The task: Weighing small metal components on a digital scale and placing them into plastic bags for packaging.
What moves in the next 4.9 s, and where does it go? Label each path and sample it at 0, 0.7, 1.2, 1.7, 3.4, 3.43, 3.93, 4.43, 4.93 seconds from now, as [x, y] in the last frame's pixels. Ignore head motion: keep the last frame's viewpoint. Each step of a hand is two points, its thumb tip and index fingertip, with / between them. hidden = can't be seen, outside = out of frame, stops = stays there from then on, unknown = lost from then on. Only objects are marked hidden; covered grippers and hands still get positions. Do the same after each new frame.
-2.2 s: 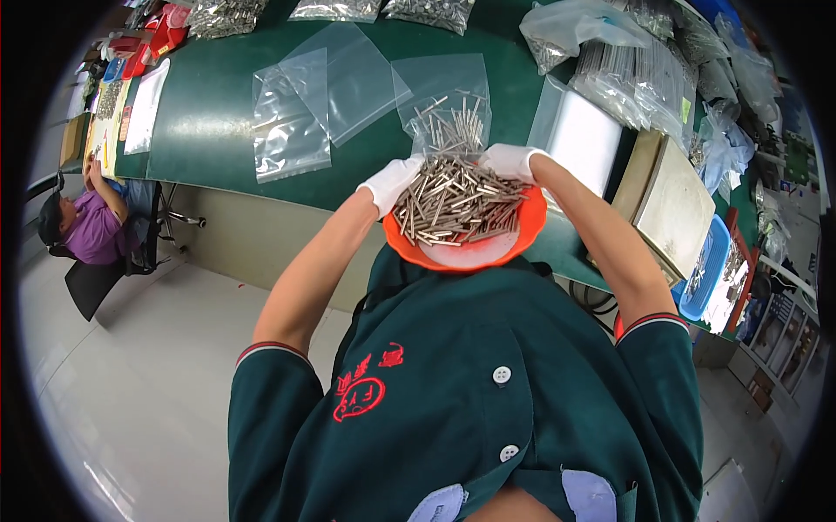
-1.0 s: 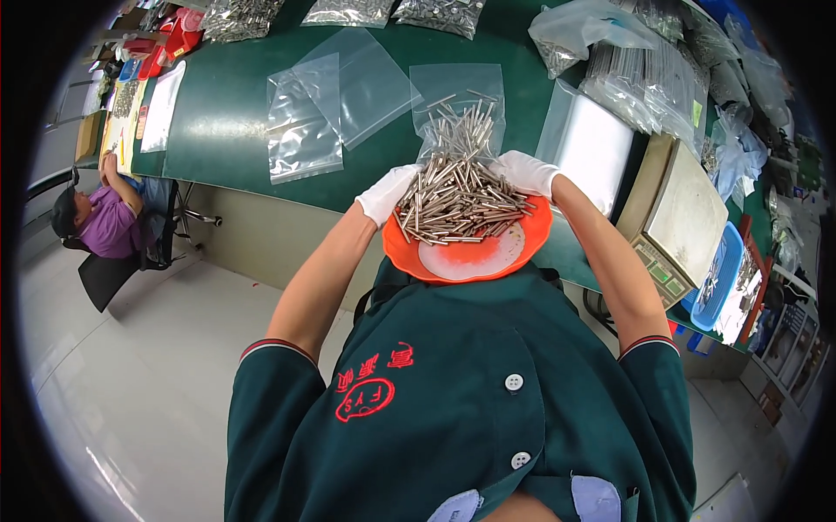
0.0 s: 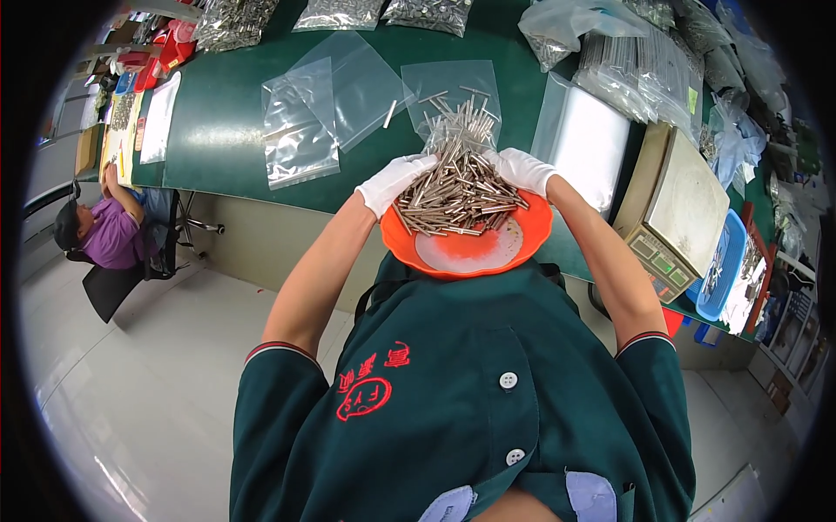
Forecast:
left hand: [437, 160]/[446, 163] [437, 173]/[441, 173] [440, 154]/[446, 163] [444, 152]/[446, 162] [432, 157]/[438, 171] [432, 155]/[439, 169] [431, 143]/[431, 160] [429, 154]/[431, 162] [426, 154]/[431, 165]
right hand: [479, 153]/[495, 171] [484, 162]/[495, 174] [484, 156]/[495, 171] [482, 149]/[495, 168] [489, 160]/[496, 169] [489, 158]/[496, 169] [485, 141]/[495, 156] [485, 152]/[490, 150] [486, 151]/[490, 157]

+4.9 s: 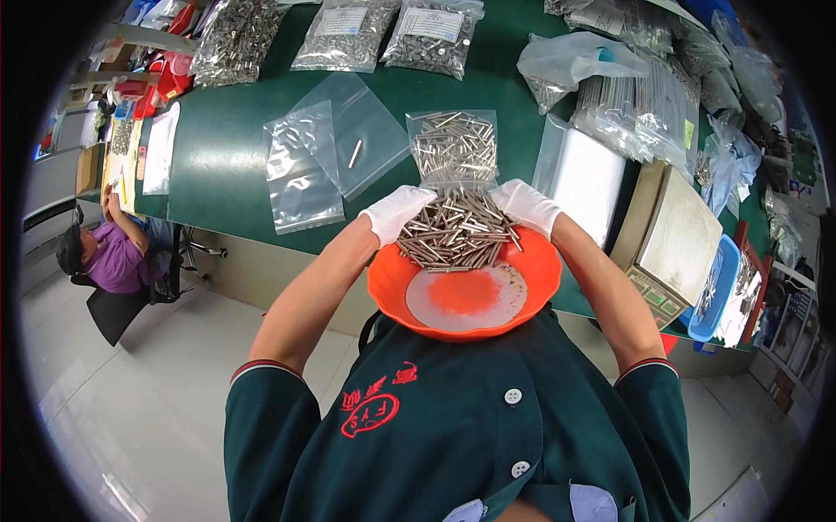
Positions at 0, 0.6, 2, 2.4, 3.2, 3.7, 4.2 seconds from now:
orange plastic bowl: [464, 277] [473, 274] [492, 285] [494, 275] [670, 266] [680, 244] [696, 251]
clear plastic bag with metal pins: [455, 149] [454, 145] [454, 153] [454, 149] [468, 162] stops
bunch of small metal pins: [456, 231] [457, 219] [449, 211] [439, 192] [438, 210] [409, 220] [427, 222]
left hand: [428, 203]/[433, 213] [434, 190]/[442, 203] [439, 233]/[439, 210] [448, 214]/[449, 211] [442, 190]/[448, 207] [419, 188]/[424, 205] [431, 199]/[441, 215]
right hand: [485, 199]/[489, 203] [490, 192]/[500, 205] [497, 205]/[499, 208] [491, 201]/[494, 216] [679, 269]/[672, 259] [688, 286]/[686, 280] [518, 225]/[545, 215]

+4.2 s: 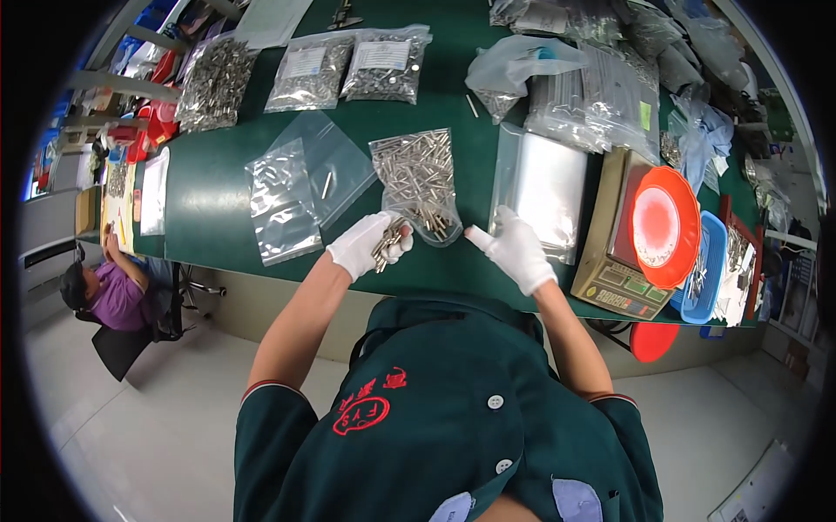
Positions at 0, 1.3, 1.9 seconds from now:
clear plastic bag with metal pins: [418, 183] [425, 214] [408, 203]
bunch of small metal pins: [388, 243] [409, 178] hidden
left hand: [389, 221]/[400, 234] [423, 167]/[428, 186] [395, 122]/[405, 117]
right hand: [473, 233]/[501, 220] [444, 177]/[448, 210] [446, 178]/[451, 208]

